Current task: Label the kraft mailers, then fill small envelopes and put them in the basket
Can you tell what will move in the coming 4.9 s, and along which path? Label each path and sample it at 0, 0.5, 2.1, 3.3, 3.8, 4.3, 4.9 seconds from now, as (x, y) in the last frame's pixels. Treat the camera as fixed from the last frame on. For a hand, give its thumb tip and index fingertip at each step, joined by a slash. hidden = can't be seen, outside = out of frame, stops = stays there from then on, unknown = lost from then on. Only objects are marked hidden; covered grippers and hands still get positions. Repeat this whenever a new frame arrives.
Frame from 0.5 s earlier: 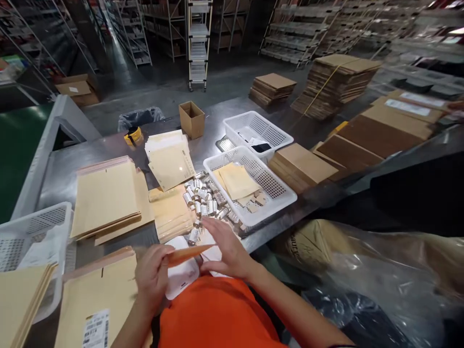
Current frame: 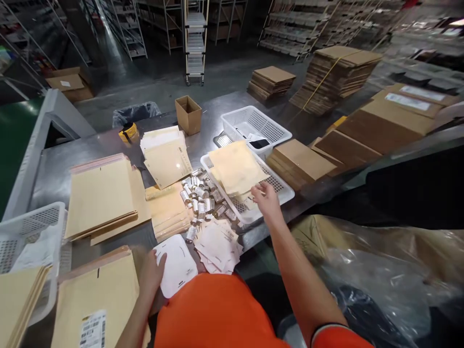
small yellow envelope: (238, 167) (235, 177) stops
white rounded card: (176, 265) hidden (176, 258) (174, 250) (182, 250) (192, 231) (200, 244)
pale pink printed packet: (218, 246) (215, 242) (196, 252) (192, 244) (190, 243) (197, 229) (205, 238)
right hand: (252, 186)/(252, 185) (222, 241)/(229, 229) (207, 224)/(206, 229) (199, 242)/(201, 240) (200, 241)/(201, 243) (195, 245)/(202, 235) (206, 260)/(213, 253)

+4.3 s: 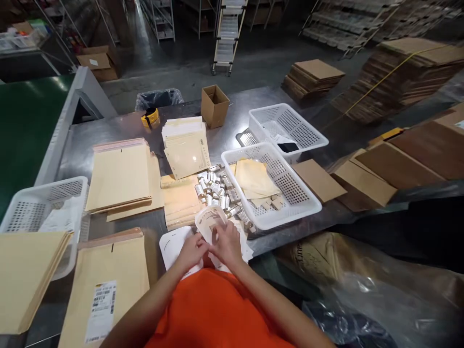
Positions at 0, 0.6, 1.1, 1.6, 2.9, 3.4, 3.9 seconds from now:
small yellow envelope: (181, 199) (180, 194) (174, 213) (168, 234) (186, 249) (195, 256) (199, 242)
white rounded card: (204, 226) (210, 239) (195, 243) hidden hidden hidden hidden
pale pink printed packet: (211, 225) (217, 236) (202, 240) (192, 248) hidden hidden hidden
left hand: (205, 241)/(210, 242) (173, 203)/(177, 207) unknown
right hand: (207, 240)/(214, 232) (215, 257)/(223, 252) (208, 258)/(210, 251) (205, 262)/(202, 259) (206, 264)/(190, 235) (214, 238)/(208, 216) (217, 232)/(222, 243)

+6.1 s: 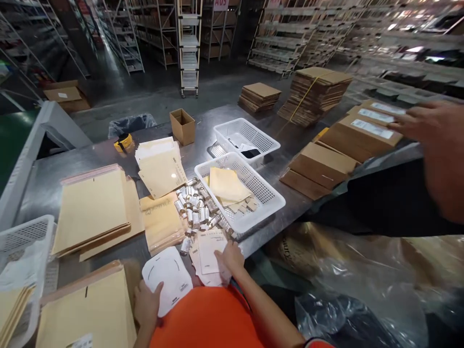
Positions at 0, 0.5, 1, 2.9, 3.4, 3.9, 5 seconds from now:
small yellow envelope: hidden hidden hidden (161, 218) (161, 218) (161, 218) (148, 261)
white rounded card: (167, 278) (165, 274) (168, 274) (154, 270) (174, 259) (187, 245) (187, 256)
pale pink printed packet: (211, 251) (215, 250) (199, 260) (174, 261) (181, 253) (192, 242) (192, 251)
left hand: (158, 278)/(146, 282) (151, 269)/(144, 267) (162, 259)/(161, 258) (164, 254)/(165, 254) (177, 259)/(177, 267) (172, 251)/(177, 246) (169, 271)/(165, 278)
right hand: (218, 252)/(226, 246) (226, 249)/(230, 252) (218, 251)/(214, 255) (186, 252)/(181, 246) (192, 251)/(190, 252) (194, 261)/(200, 249) (195, 271)/(201, 260)

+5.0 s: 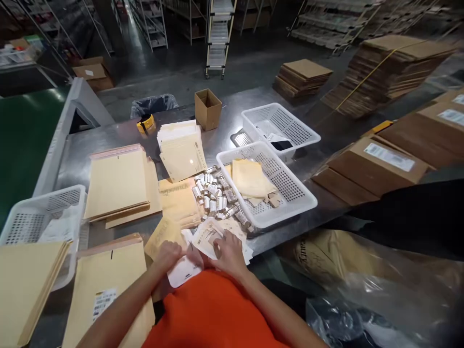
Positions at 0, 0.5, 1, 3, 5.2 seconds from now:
small yellow envelope: (164, 239) (163, 254) (176, 243) (193, 249) (252, 177)
white rounded card: (183, 270) (183, 270) (183, 270) (183, 270) (176, 261)
pale pink printed packet: (208, 238) (194, 249) hidden hidden hidden
left hand: (183, 251)/(179, 257) (182, 249)/(185, 254) (190, 248)/(192, 249) (195, 241)/(197, 246) (166, 252)/(161, 250)
right hand: (208, 256)/(214, 246) (205, 262)/(206, 260) (198, 258)/(197, 255) (207, 240)/(215, 245) (260, 211)/(256, 210)

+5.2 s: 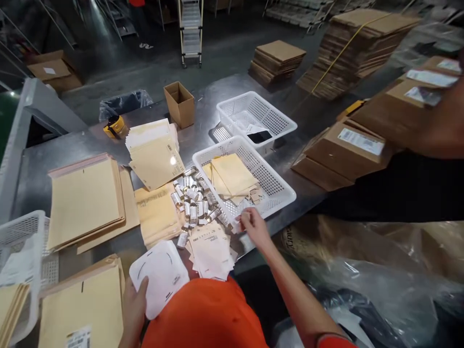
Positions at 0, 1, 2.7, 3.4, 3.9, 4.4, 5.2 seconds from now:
small yellow envelope: (158, 214) (158, 214) (158, 214) (156, 208) (145, 256) (146, 266) (151, 251)
white rounded card: (160, 277) (157, 275) (167, 259) (186, 253) (175, 254) hidden hidden
pale pink printed packet: (212, 249) (182, 270) (175, 251) (195, 248) (182, 249) (177, 259) hidden
left hand: (145, 272)/(141, 269) (158, 255)/(161, 250) (172, 255)/(176, 261) (149, 227)/(153, 227) (165, 268)/(166, 270) (162, 263)/(165, 262) (175, 267)/(178, 263)
right hand: (241, 213)/(237, 212) (192, 263)/(198, 258) (175, 274)/(184, 253) (194, 273)/(200, 260) (188, 271)/(188, 254) (192, 275)/(185, 269) (177, 271)/(174, 246)

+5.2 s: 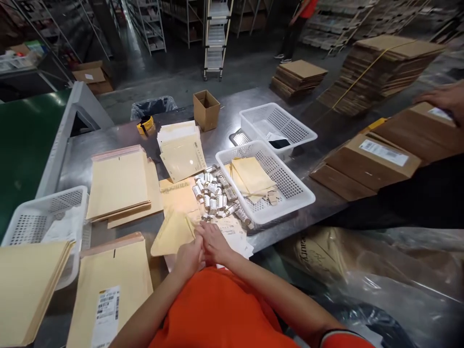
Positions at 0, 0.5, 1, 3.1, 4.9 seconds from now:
small yellow envelope: (173, 234) (190, 256) (204, 252) (243, 160) (243, 160)
pale pink printed packet: hidden hidden hidden (228, 239) (194, 246)
left hand: (197, 248)/(200, 245) (193, 233)/(197, 237) (204, 240)/(208, 244) (165, 245)/(158, 240) (179, 235)/(184, 235)
right hand: (198, 253)/(196, 231) (206, 253)/(195, 227) (209, 244)/(215, 250) (273, 199)/(271, 201) (201, 238)/(200, 234)

